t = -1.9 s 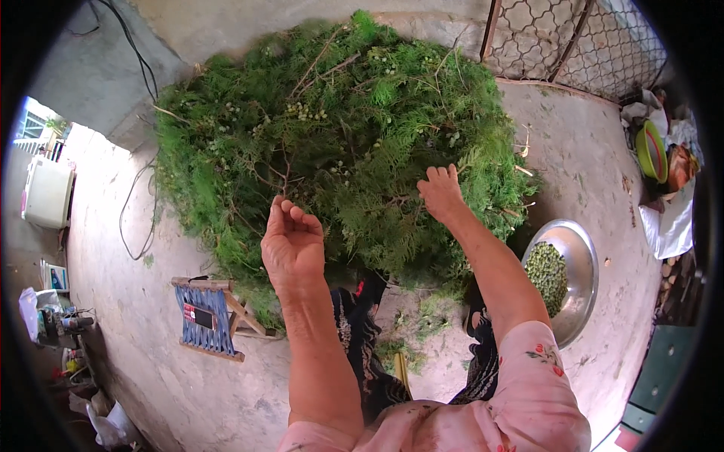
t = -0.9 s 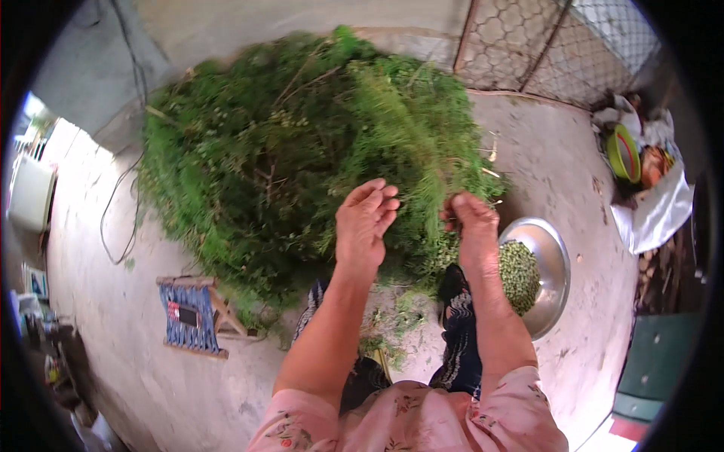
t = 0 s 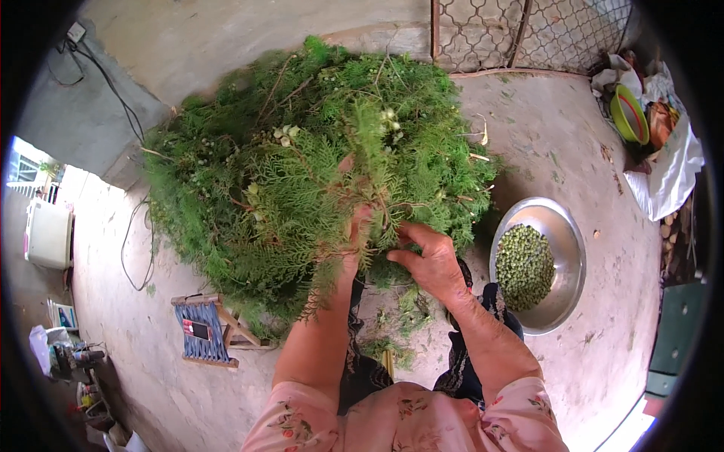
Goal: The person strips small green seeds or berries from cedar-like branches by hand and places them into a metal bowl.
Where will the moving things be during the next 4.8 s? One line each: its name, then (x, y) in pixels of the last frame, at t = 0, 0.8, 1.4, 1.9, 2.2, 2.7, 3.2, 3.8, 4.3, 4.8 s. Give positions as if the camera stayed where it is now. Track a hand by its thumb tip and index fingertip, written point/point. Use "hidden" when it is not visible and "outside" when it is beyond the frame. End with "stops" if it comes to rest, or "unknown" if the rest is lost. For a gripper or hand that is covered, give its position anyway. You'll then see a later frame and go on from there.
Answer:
cedar branch with green berries: (334, 192) (365, 202) (426, 224) (450, 265) (457, 267) (455, 266) (430, 266) (407, 264) (396, 260) (402, 261)
left hand: (354, 201)/(358, 172) (336, 177)/(348, 163) (413, 177)/(415, 174) (454, 211)/(453, 202) (456, 217)/(455, 209) (467, 214)/(464, 214) (462, 219)/(466, 209) (426, 203)/(424, 204) (410, 207)/(411, 208) (425, 209)/(429, 210)
right hand: (394, 255)/(397, 230) (408, 262)/(417, 258) (447, 256)/(445, 241) (473, 198)/(465, 183) (483, 205)/(476, 193) (489, 204)/(477, 195) (477, 207)/(466, 202) (447, 206)/(442, 202) (453, 199)/(439, 206) (469, 193)/(446, 197)

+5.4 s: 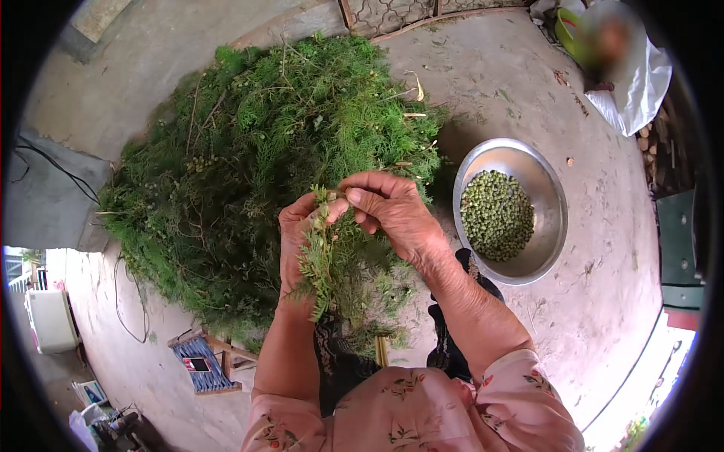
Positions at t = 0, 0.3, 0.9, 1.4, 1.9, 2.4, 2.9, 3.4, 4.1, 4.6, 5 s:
cedar branch with green berries: (337, 258) (340, 263) (347, 261) (346, 267) (350, 260) (338, 264) (353, 247) (384, 236) (365, 236) (371, 238) (365, 241)
left hand: (341, 200)/(342, 197) (348, 202)/(349, 195) (352, 207)/(347, 208) (349, 205)/(349, 210) (342, 197)/(342, 201) (322, 193)/(325, 197) (324, 183)/(328, 186) (372, 204)/(370, 206) (357, 202)/(351, 191) (368, 217)/(361, 205) (364, 216)/(358, 205)
right hand: (352, 189)/(346, 189) (375, 175)/(366, 171) (352, 205)/(351, 195) (355, 192)/(354, 199) (377, 166)/(366, 174) (347, 203)/(342, 202) (354, 191)/(351, 190) (375, 162)/(372, 160) (350, 188)/(355, 168) (385, 167)/(379, 157) (371, 201)/(363, 191)

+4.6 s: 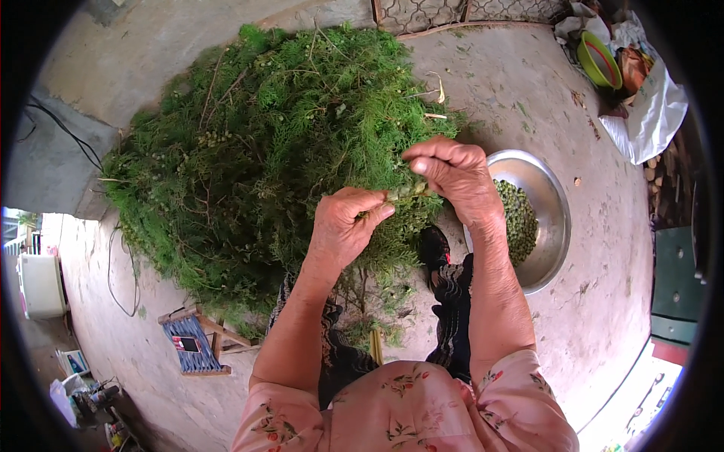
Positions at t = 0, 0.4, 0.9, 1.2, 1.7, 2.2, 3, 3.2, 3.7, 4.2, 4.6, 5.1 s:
cedar branch with green berries: (390, 232) (385, 233) (383, 237) (380, 234) (372, 232) (372, 239) (369, 241) (370, 242) (353, 236) (328, 238) (343, 246) (378, 245)
left hand: (389, 210)/(383, 197) (386, 208)/(381, 197) (385, 210)/(381, 205) (381, 202)/(381, 192) (361, 189)/(371, 190) (364, 187)/(376, 191) (345, 194)/(363, 208) (360, 196)/(378, 208) (326, 192)/(325, 213) (269, 173)/(289, 189) (283, 172)/(299, 193) (339, 181)/(356, 191)
right hand: (415, 162)/(410, 151) (398, 193)/(390, 183) (384, 188)/(374, 182) (391, 168)/(381, 171) (394, 184)/(376, 166) (385, 179)/(374, 174) (396, 172)/(378, 160) (397, 167)/(380, 161) (447, 148)/(439, 146) (535, 210)/(548, 208) (549, 233)/(554, 228) (424, 282)/(437, 254)

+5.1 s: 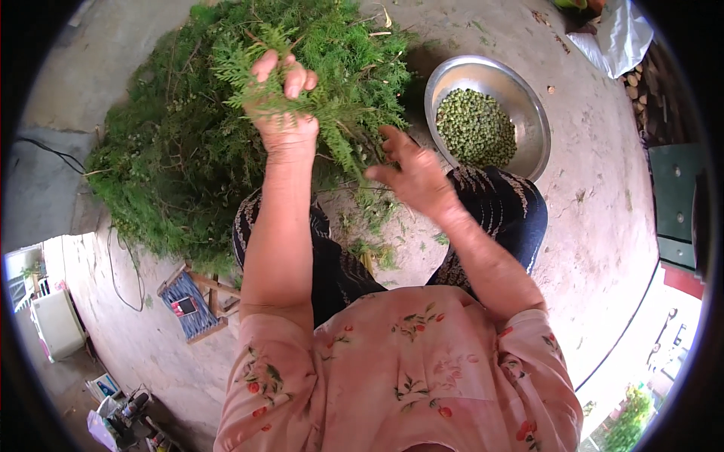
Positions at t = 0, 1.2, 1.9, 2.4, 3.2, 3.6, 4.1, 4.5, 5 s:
cedar branch with green berries: (311, 107) (386, 162) (388, 232) (382, 231) (383, 233) (372, 225) (383, 207) (387, 165) (381, 141)
left hand: (262, 58)/(278, 61) (363, 219)/(361, 217) (382, 217)/(379, 212) (387, 220)/(386, 217) (388, 230)/(394, 223) (357, 211)/(360, 221) (411, 234)/(412, 229) (443, 271)/(449, 245) (349, 196)/(334, 174)
right hand: (380, 157)/(389, 129) (405, 195)/(393, 194) (414, 198)/(404, 200) (401, 208)/(395, 209) (396, 223)/(395, 219) (489, 158)/(483, 156) (396, 230)/(391, 216) (406, 215)/(404, 205) (412, 207)/(405, 185)

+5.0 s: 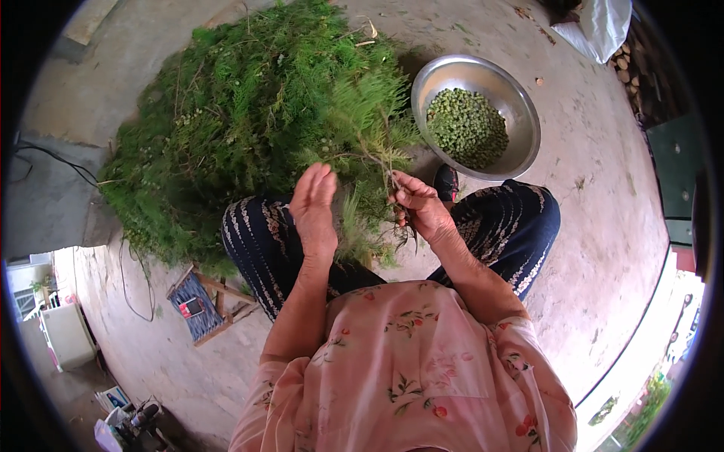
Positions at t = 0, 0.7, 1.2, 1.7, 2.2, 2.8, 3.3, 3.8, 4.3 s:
cedar branch with green berries: (364, 136) (334, 160) (354, 171) (358, 178) (368, 199) (373, 205) (375, 219) (376, 221) (349, 216)
left hand: (335, 184)/(322, 167) (341, 187)/(348, 186) (364, 216)/(368, 211) (358, 230)/(367, 221) (372, 229)/(384, 244) (356, 184)/(337, 143) (375, 201)/(374, 205) (393, 206)/(389, 193) (361, 182)/(364, 176)
right hand: (398, 193)/(391, 175) (379, 219)/(376, 196) (380, 192)/(384, 185) (379, 208)/(380, 188) (410, 217)/(396, 205) (397, 209)/(383, 209) (388, 236)/(390, 235) (388, 238)/(378, 212) (385, 239)/(389, 211)

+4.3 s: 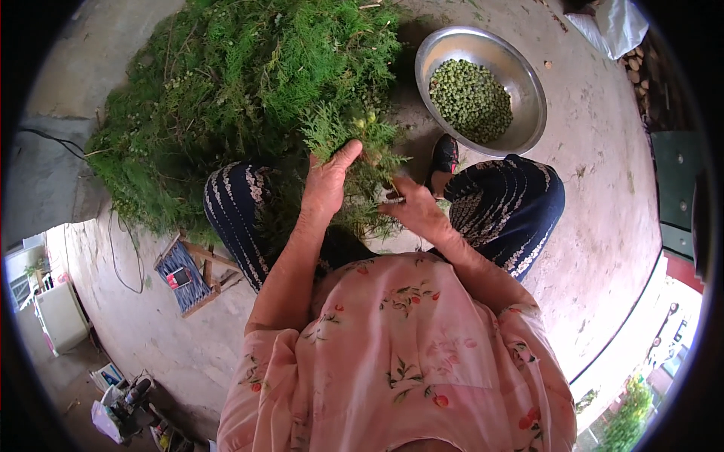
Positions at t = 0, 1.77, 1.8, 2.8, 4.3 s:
cedar branch with green berries: (345, 181) (371, 185) (371, 185) (373, 183) (386, 195)
left hand: (361, 144)/(364, 139) (389, 186)/(379, 175) (389, 186)/(379, 175) (370, 178)/(370, 163) (383, 187)/(394, 165)
right hand: (383, 208)/(388, 178) (397, 183)/(398, 168) (397, 183)/(398, 169) (497, 122)/(487, 116) (430, 170)/(426, 159)

